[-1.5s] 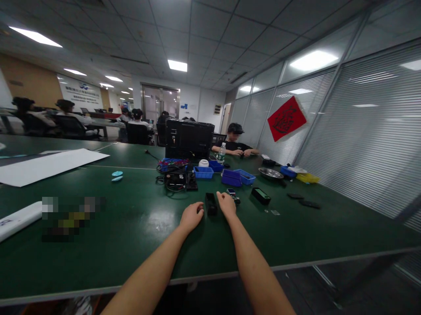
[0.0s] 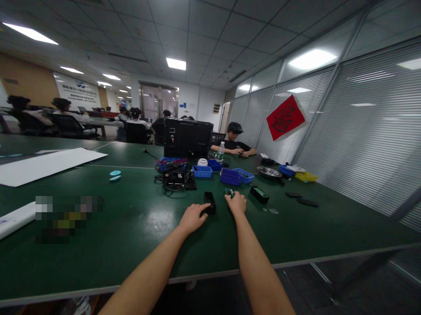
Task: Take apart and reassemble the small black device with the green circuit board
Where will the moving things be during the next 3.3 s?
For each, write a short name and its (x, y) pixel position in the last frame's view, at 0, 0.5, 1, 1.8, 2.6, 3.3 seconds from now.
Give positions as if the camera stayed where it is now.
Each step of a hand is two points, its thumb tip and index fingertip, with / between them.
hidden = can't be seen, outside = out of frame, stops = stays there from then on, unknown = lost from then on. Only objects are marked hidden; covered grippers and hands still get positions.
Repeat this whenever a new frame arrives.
green circuit board: (230, 193) (231, 194) (234, 194) (218, 188) (216, 196) (215, 196)
left hand: (206, 216)/(210, 205) (206, 216)/(210, 205) (205, 217)/(209, 202) (217, 231)/(221, 220) stops
right hand: (227, 196)/(234, 194) (230, 196)/(234, 194) (232, 193)/(239, 195) (224, 190)/(223, 188) (219, 200)/(221, 197) (219, 194)/(223, 191)

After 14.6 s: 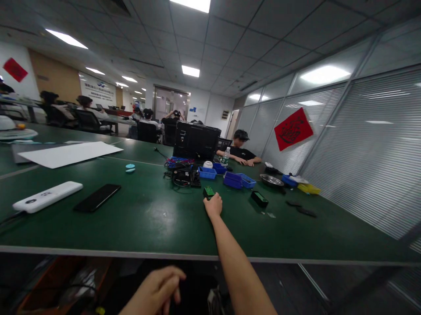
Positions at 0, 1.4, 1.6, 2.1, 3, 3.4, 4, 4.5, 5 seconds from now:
black plastic device casing: (208, 196) (216, 196) (224, 197) (210, 198) (200, 204) (200, 205) (216, 200) (209, 196) (203, 196)
green circuit board: (209, 192) (218, 193) (225, 194) (212, 194) (201, 199) (200, 201) (218, 195) (205, 196) hidden
left hand: (184, 262)/(189, 264) (195, 206)/(198, 203) (195, 205)/(197, 203) (195, 204)/(194, 196) (196, 209)/(194, 194) (194, 207)/(193, 192) (189, 202)/(189, 194) stops
right hand: (208, 198)/(217, 194) (215, 198)/(224, 194) (222, 199)/(231, 193) (213, 198)/(217, 191) (205, 204)/(205, 197) (205, 204)/(205, 195) (218, 197)/(221, 199) (207, 202)/(212, 195) (202, 202)/(206, 195)

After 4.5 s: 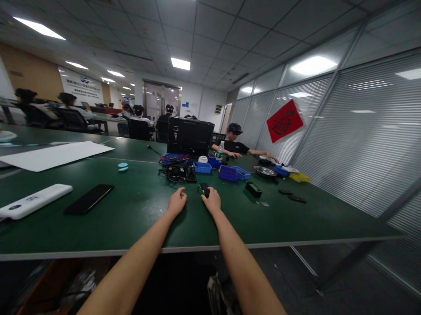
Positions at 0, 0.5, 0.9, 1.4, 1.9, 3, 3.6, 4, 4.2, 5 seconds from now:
black plastic device casing: (205, 190) (199, 190) (195, 193) (188, 193) (175, 191) (134, 185) (162, 189) (193, 190) (193, 191) (218, 186)
green circuit board: (201, 190) hidden hidden hidden hidden hidden hidden hidden hidden (209, 193)
left hand: (185, 197)/(185, 189) (185, 196)/(186, 189) (184, 195)/(185, 189) (192, 197)/(187, 188) (175, 197)/(171, 189) (137, 191)/(128, 187) (166, 194)/(158, 192) (189, 202)/(187, 194) (186, 200)/(186, 194) (184, 199)/(185, 195)
right hand: (203, 195)/(208, 189) (198, 196)/(202, 189) (201, 191)/(202, 188) (196, 194)/(192, 194) (200, 195)/(196, 194) (199, 196)/(195, 196) (198, 197)/(194, 197) (196, 193)/(201, 187) (196, 195)/(201, 189) (219, 187)/(224, 189)

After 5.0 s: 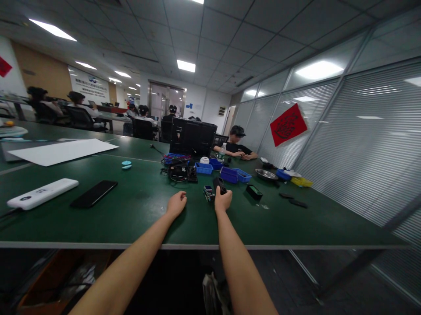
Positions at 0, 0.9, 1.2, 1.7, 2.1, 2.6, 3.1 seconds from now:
black plastic device casing: (219, 186) (221, 192) (221, 192) (221, 192) (221, 192) (222, 194) (225, 196)
right hand: (219, 188)/(224, 190) (211, 193)/(212, 195) (212, 193)/(215, 194) (215, 192)/(216, 196) (210, 195)/(216, 194) (223, 194)/(228, 191) (231, 193)/(231, 198)

